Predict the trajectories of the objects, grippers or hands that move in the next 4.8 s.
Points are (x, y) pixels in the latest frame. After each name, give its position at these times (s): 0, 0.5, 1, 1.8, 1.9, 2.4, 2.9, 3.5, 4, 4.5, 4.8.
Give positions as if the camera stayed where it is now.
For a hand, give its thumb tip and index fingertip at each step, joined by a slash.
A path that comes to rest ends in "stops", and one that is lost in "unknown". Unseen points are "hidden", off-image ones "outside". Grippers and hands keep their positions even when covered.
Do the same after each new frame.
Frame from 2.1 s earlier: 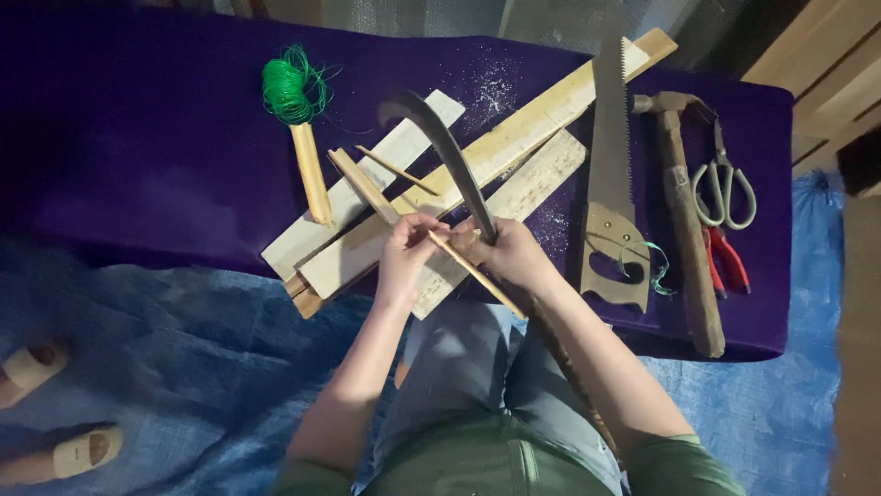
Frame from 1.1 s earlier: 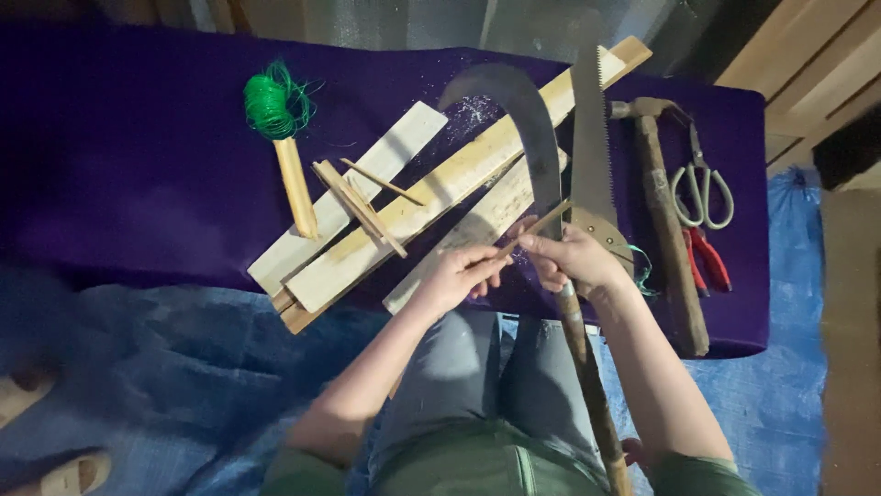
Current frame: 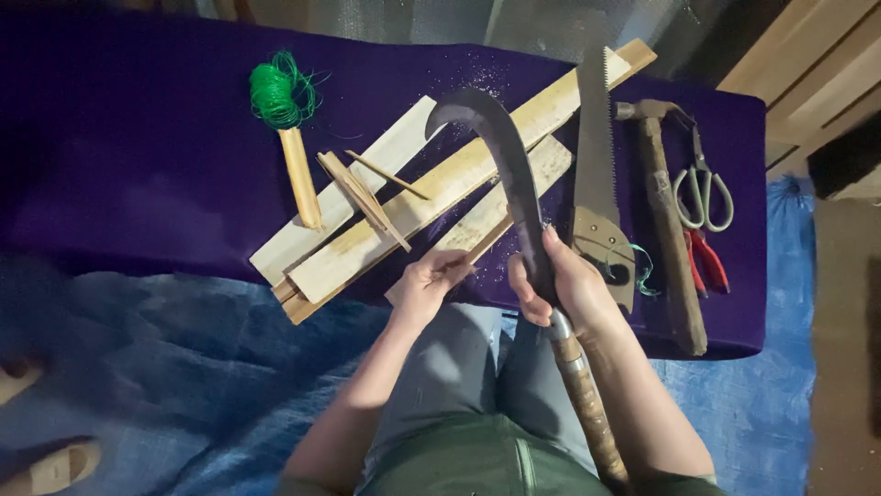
curved billhook with wooden handle: (540, 273) (529, 272) (521, 271) (517, 275) (517, 276) (514, 279) (514, 278) (505, 281) (491, 283) (482, 285) (471, 290)
thin bamboo stick: (476, 251) (470, 257) (467, 254) (461, 253) (462, 253) (462, 252) (462, 251) (459, 251) (454, 254) (437, 256) (432, 255)
left hand: (475, 267)/(476, 258) (480, 264)/(483, 259) (469, 261)/(472, 254) (469, 256)/(471, 249) (468, 256)/(470, 250) (469, 256)/(469, 252) (468, 253)/(472, 247) (465, 249)/(464, 245) (465, 256)/(466, 245) (428, 272)/(422, 258) (414, 248)/(437, 276)
right hand: (554, 211)/(519, 293) (532, 241)/(492, 272) (523, 243)/(482, 244) (519, 252)/(481, 242) (516, 254)/(483, 238) (513, 257)/(488, 229) (513, 260)/(489, 225) (503, 266)/(482, 229) (492, 284)/(473, 236) (474, 272)/(467, 238) (453, 289)/(456, 249)

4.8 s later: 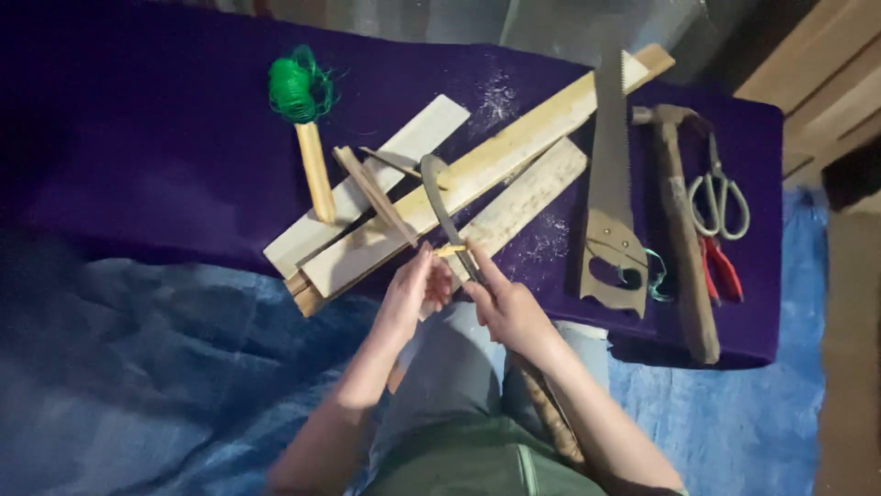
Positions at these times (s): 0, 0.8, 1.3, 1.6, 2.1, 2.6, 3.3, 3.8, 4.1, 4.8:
curved billhook with wooden handle: (485, 289) (497, 306) (553, 266) (639, 255) (668, 262) (562, 290) (513, 317) (537, 308) (590, 291) (518, 310)
thin bamboo stick: (447, 252) (528, 224) (590, 203) (590, 203) (581, 214) (543, 269) (551, 267) (568, 275) (506, 270) (539, 198)
thin bamboo stick: hidden (478, 256) (469, 232) (430, 192) stops
left hand: (429, 246)/(450, 274) (455, 268)/(450, 293) (463, 240)/(469, 258) (481, 233)/(459, 212) (553, 238)/(545, 239) (483, 294)/(490, 272) (493, 276)/(499, 302) (486, 278)/(476, 307) (451, 276)/(469, 280) (518, 196)/(524, 208)
right hand: (467, 287)/(471, 248) (480, 311)/(513, 238) (515, 257)/(550, 198) (644, 237)/(624, 197) (678, 259)/(641, 217) (550, 271)/(537, 237) (494, 331)/(524, 250) (518, 322)/(556, 242) (566, 280)/(593, 216) (497, 332)/(522, 249)

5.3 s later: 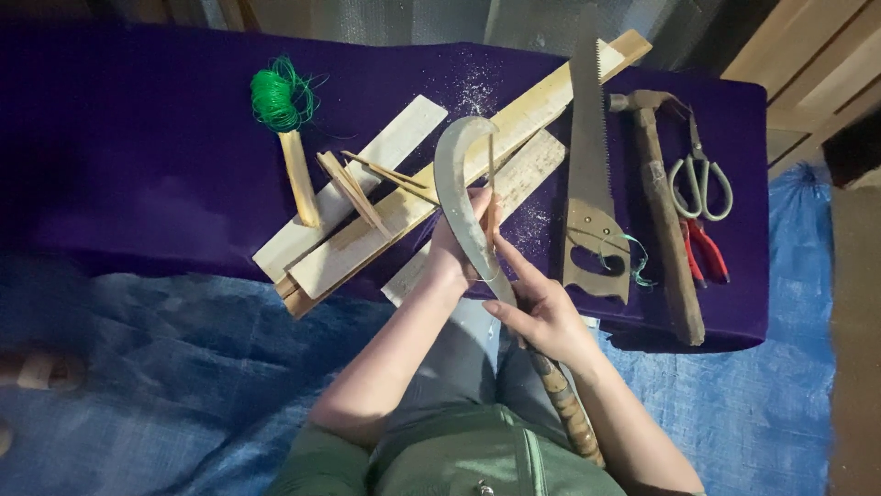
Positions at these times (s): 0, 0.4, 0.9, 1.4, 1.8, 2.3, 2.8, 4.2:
curved billhook with wooden handle: (504, 295) (570, 265) (510, 263) (507, 262) (509, 263) (510, 264) (513, 264) (488, 278)
thin bamboo stick: (491, 193) (457, 190) (465, 226) (467, 224) (468, 224) (469, 222) (472, 220) (451, 210)
left hand: (487, 184)/(487, 196) (468, 209)/(463, 205) (473, 231)/(471, 225) (476, 236)/(470, 235) (476, 235)/(470, 236) (477, 235)/(470, 240) (476, 234)/(471, 237) (470, 212)/(459, 208)
right hand: (489, 305)/(496, 237) (577, 247)/(527, 213) (505, 235)/(486, 199) (500, 238)/(481, 201) (502, 238)/(483, 202) (505, 241)/(484, 202) (509, 238)/(490, 198) (472, 255)/(471, 220)

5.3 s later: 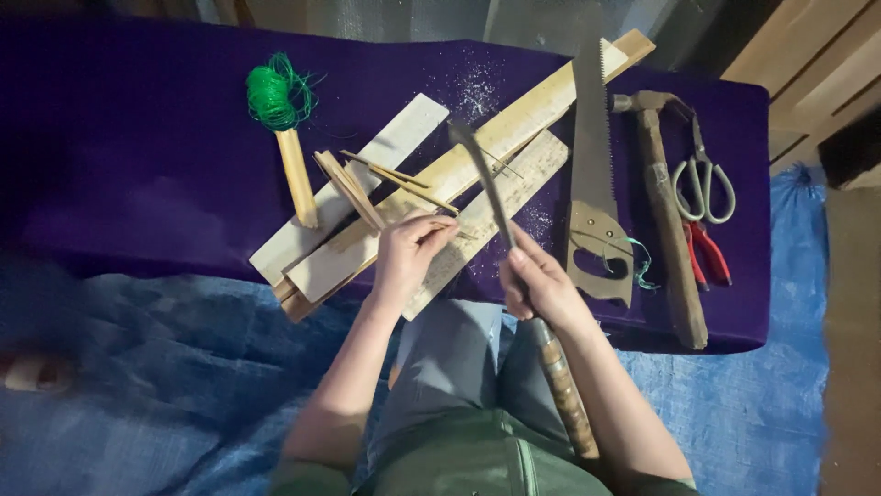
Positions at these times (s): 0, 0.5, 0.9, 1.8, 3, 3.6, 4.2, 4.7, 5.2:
curved billhook with wooden handle: (522, 278) (498, 279) (500, 280) (493, 284) (550, 261) (493, 288) (487, 299) (515, 285) (475, 303)
thin bamboo stick: (460, 229) (463, 231) (464, 228) (461, 223) (437, 197) (477, 253) (462, 258) (460, 259) (482, 240)
left hand: (455, 227)/(458, 222) (472, 236)/(472, 236) (476, 233)/(471, 234) (469, 226)/(462, 217) (388, 211)/(385, 207) (450, 267)/(467, 264) (428, 275)/(439, 275) (425, 278)/(436, 276) (451, 249)/(462, 281)
right hand: (512, 251)/(499, 215) (491, 264)/(473, 224) (494, 262)/(474, 222) (484, 258)/(471, 224) (559, 218)/(508, 204) (484, 293)/(482, 227) (477, 313)/(480, 239) (503, 290)/(506, 225) (465, 319)/(463, 245)

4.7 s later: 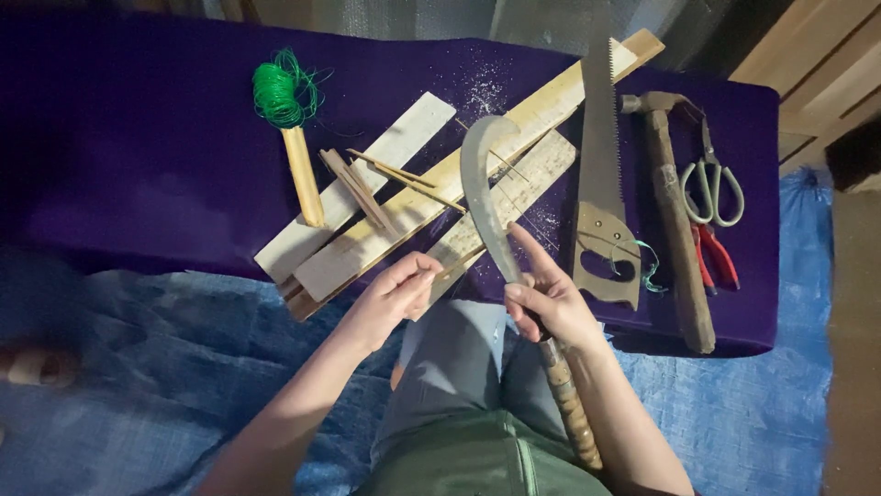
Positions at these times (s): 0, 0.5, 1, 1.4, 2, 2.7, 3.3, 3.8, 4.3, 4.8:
curved billhook with wooden handle: (520, 285) (480, 304) (487, 302) (504, 292) (528, 284) (504, 290) (553, 278) (503, 287) (483, 298) (495, 291)
thin bamboo stick: (465, 259) (487, 240) (487, 243) (488, 251) (486, 254) (491, 253) (468, 251) (478, 248) stops
left hand: (429, 277)/(440, 275) (456, 248)/(467, 281) (459, 257)/(461, 280) (461, 268)/(450, 283) (460, 270)/(447, 288) (458, 265)/(470, 272) (432, 265)/(445, 267) (447, 265)/(448, 291) (465, 262)/(457, 287) (450, 267)/(450, 282)
right hand: (508, 291)/(512, 225) (470, 320)/(468, 245) (474, 318)/(471, 248) (496, 303)/(499, 238) (522, 292)/(525, 232) (498, 295)/(493, 235) (545, 275)/(543, 224) (501, 296)/(496, 234) (476, 309)/(469, 241) (489, 303)/(486, 237)

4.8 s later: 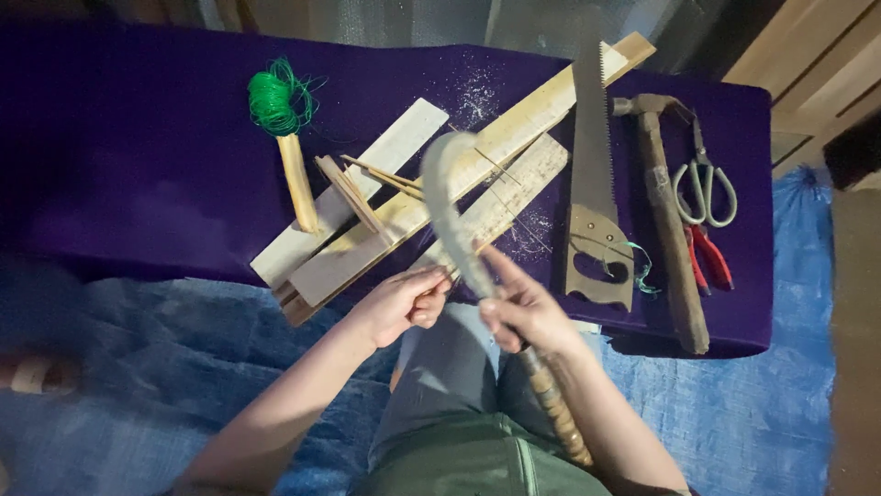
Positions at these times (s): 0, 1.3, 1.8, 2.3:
curved billhook with wooden handle: (489, 296) (505, 282) (526, 278) (529, 277)
thin bamboo stick: (475, 255) (462, 258) (462, 247) (460, 209)
left hand: (445, 273)/(444, 287) (432, 273)/(440, 279) (433, 254)/(445, 250) (468, 231)/(477, 226)
right hand: (483, 308)/(479, 243) (501, 284)/(494, 232) (519, 276)/(513, 235) (525, 275)/(507, 221)

